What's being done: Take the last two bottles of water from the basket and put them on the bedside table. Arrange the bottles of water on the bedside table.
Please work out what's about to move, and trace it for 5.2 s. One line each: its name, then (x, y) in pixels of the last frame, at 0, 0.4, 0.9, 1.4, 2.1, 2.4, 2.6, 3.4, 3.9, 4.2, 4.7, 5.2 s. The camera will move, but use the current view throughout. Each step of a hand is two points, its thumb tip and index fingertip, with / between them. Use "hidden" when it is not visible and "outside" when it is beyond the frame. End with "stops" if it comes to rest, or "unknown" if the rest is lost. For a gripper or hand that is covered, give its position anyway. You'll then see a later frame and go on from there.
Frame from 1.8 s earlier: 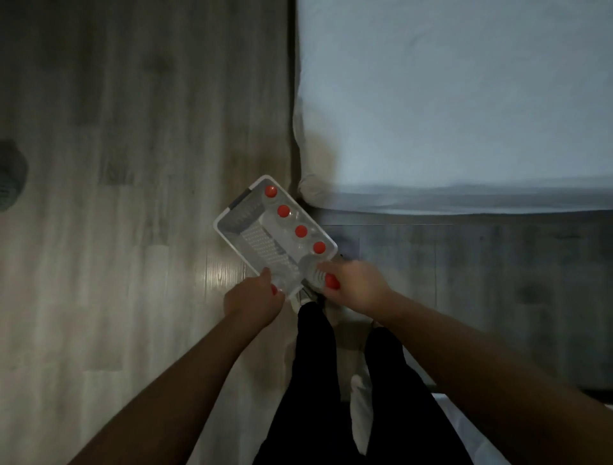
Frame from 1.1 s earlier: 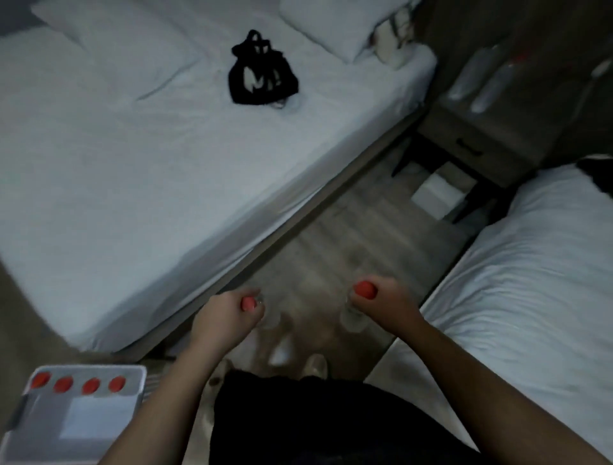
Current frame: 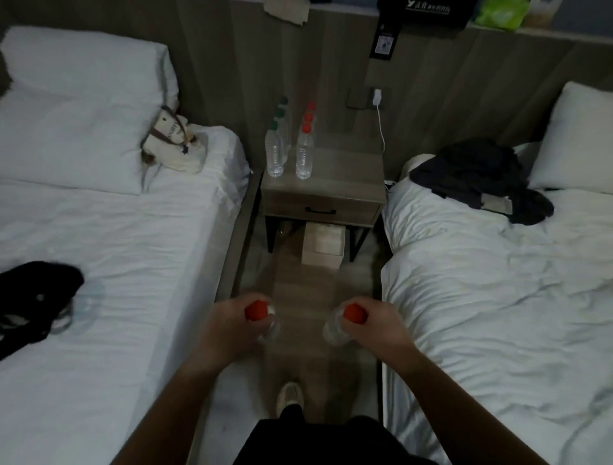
red-capped water bottle: (265, 322) (291, 259) (333, 167) (334, 121) (330, 117) (330, 120) (330, 121) (326, 126) (326, 126) (326, 126) hidden hidden
red-capped water bottle: (341, 324) (347, 269) (370, 175) (357, 132) (345, 122) (341, 122) (342, 123) (342, 128) (342, 128) (342, 128) hidden hidden
left hand: (273, 321)/(269, 303) (303, 245)/(300, 235) (344, 155)/(341, 152) (341, 109)/(337, 111) (335, 106)/(329, 109) (333, 108)/(328, 112) (334, 109)/(329, 111) (333, 114)/(331, 111) (335, 154)/(320, 147) (312, 201)/(292, 200) (316, 380)/(287, 387) outside
right hand: (337, 322)/(340, 313) (343, 251)/(347, 248) (369, 160)/(370, 158) (356, 115)/(360, 118) (343, 107)/(345, 110) (338, 108)/(341, 111) (338, 108)/(343, 110) (362, 123)/(363, 117) (364, 147)/(357, 141) (334, 178)/(319, 170) (314, 319)/(285, 311) outside

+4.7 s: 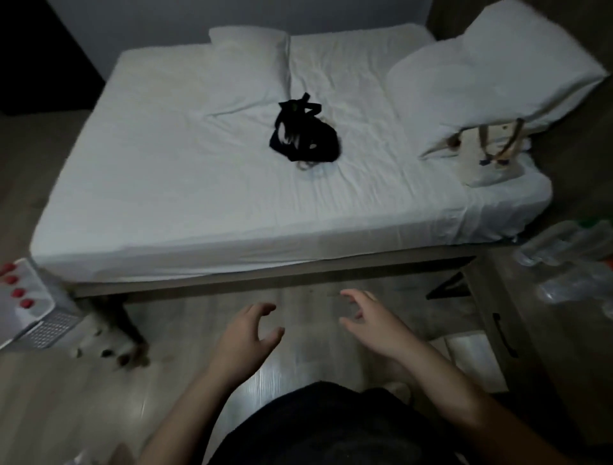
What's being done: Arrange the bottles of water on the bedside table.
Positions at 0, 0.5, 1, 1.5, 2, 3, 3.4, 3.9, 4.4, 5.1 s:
red-capped water bottle: (8, 269) (8, 269) (8, 269) (8, 269) (8, 269) (14, 270) outside outside outside (18, 348)
red-capped water bottle: (12, 281) (12, 281) (12, 281) (12, 281) (12, 281) (15, 281) outside outside outside outside
left hand: (283, 325)/(276, 302) (117, 358)/(115, 337) (10, 339)/(8, 324) outside outside (17, 269)/(29, 260) outside outside outside (52, 338)/(39, 331)
right hand: (338, 317)/(340, 289) (185, 326)/(184, 298) (97, 292)/(97, 273) outside outside (6, 279)/(17, 275) outside outside outside (68, 464)/outside

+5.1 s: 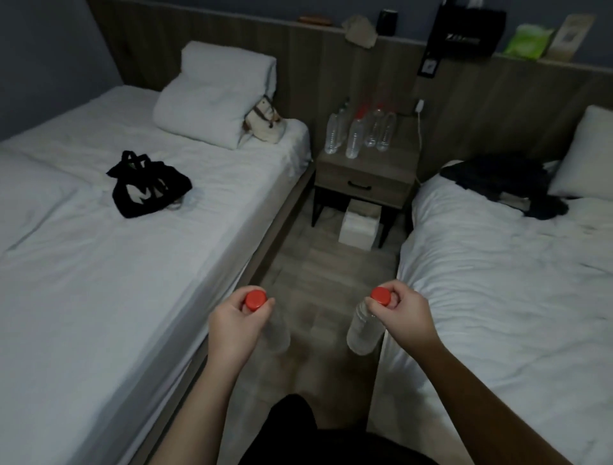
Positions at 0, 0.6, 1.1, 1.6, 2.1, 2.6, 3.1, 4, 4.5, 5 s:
red-capped water bottle: (269, 324) (292, 207) (311, 172) (356, 139) (372, 135) (376, 122) (378, 117) (375, 127) stops
red-capped water bottle: (368, 324) (352, 222) (366, 197) (396, 155) (408, 146) (399, 133) (391, 125) (386, 129) stops
left hand: (274, 302)/(268, 297) (298, 195)/(297, 188) (320, 157)/(319, 153) (362, 132)/(363, 122) (378, 123)/(380, 115) (385, 109)/(383, 109) (386, 101)/(383, 109) (379, 113)/(379, 113) (377, 116)/(370, 108) (376, 138)/(364, 131)
right hand: (367, 302)/(374, 299) (352, 207)/(361, 205) (369, 177)/(373, 174) (400, 139)/(405, 136) (408, 128)/(412, 126) (397, 115)/(403, 118) (391, 110)/(394, 113) (384, 110)/(389, 116) (393, 109)/(396, 114) (398, 136)/(394, 132)

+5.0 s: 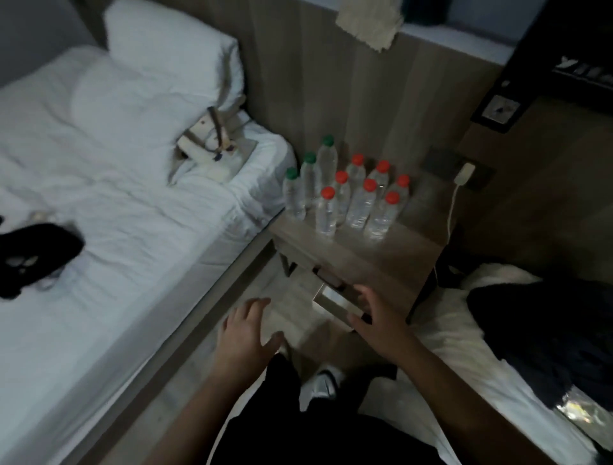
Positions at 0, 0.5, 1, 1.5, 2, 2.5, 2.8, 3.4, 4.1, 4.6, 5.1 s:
left hand: (283, 329)/(271, 295) outside/(121, 436) outside outside outside outside outside outside outside outside outside
right hand: (347, 314)/(352, 286) (225, 376)/(224, 337) outside outside outside outside outside outside outside outside outside

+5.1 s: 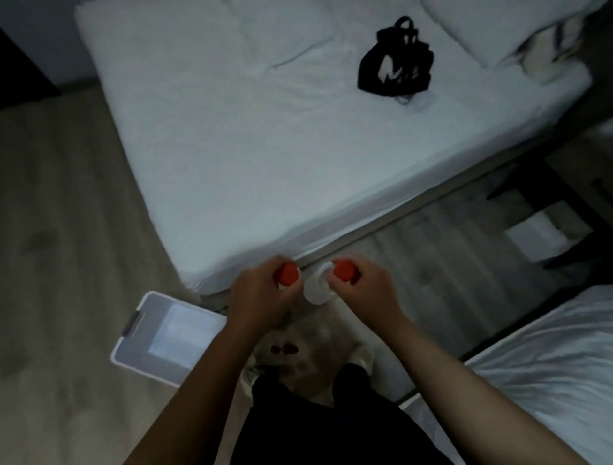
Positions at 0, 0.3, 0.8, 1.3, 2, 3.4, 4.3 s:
red-capped water bottle: (289, 279) (429, 265) (590, 243) outside outside outside outside
red-capped water bottle: (327, 282) (478, 268) outside outside outside outside outside
left hand: (303, 279)/(297, 269) (450, 251)/(443, 247) outside outside outside outside outside
right hand: (327, 276)/(332, 266) (484, 255)/(489, 250) outside outside outside outside outside

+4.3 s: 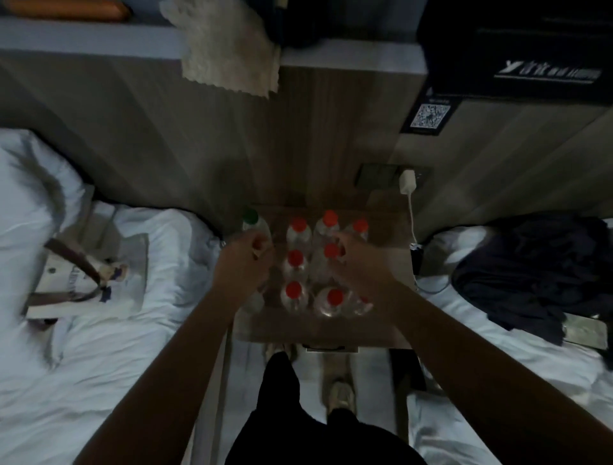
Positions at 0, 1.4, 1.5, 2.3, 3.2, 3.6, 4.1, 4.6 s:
red-capped water bottle: (328, 229) (328, 229) (328, 229) (328, 229) (328, 229) (334, 227) (332, 232) (314, 212)
red-capped water bottle: (357, 231) (357, 231) (357, 231) (357, 231) (357, 231) (354, 234) (352, 236) (340, 216)
green-capped water bottle: (256, 230) (251, 200) (252, 195) (251, 183) (252, 190) stops
red-capped water bottle: (298, 235) (270, 203) (269, 198) (267, 187) (277, 190) stops
left hand: (271, 247)/(267, 242) (257, 194)/(248, 202) (255, 188)/(249, 196) (256, 171)/(250, 172) (319, 206)/(299, 188) (342, 223)/(337, 208) (345, 228)/(337, 213) (317, 195)/(309, 195)
right hand: (325, 252)/(329, 233) (268, 192)/(276, 198) (268, 187)/(275, 193) (265, 177)/(271, 179) (348, 213)/(353, 201) (357, 230)/(360, 224) (344, 229)/(348, 218) (333, 201)/(336, 201)

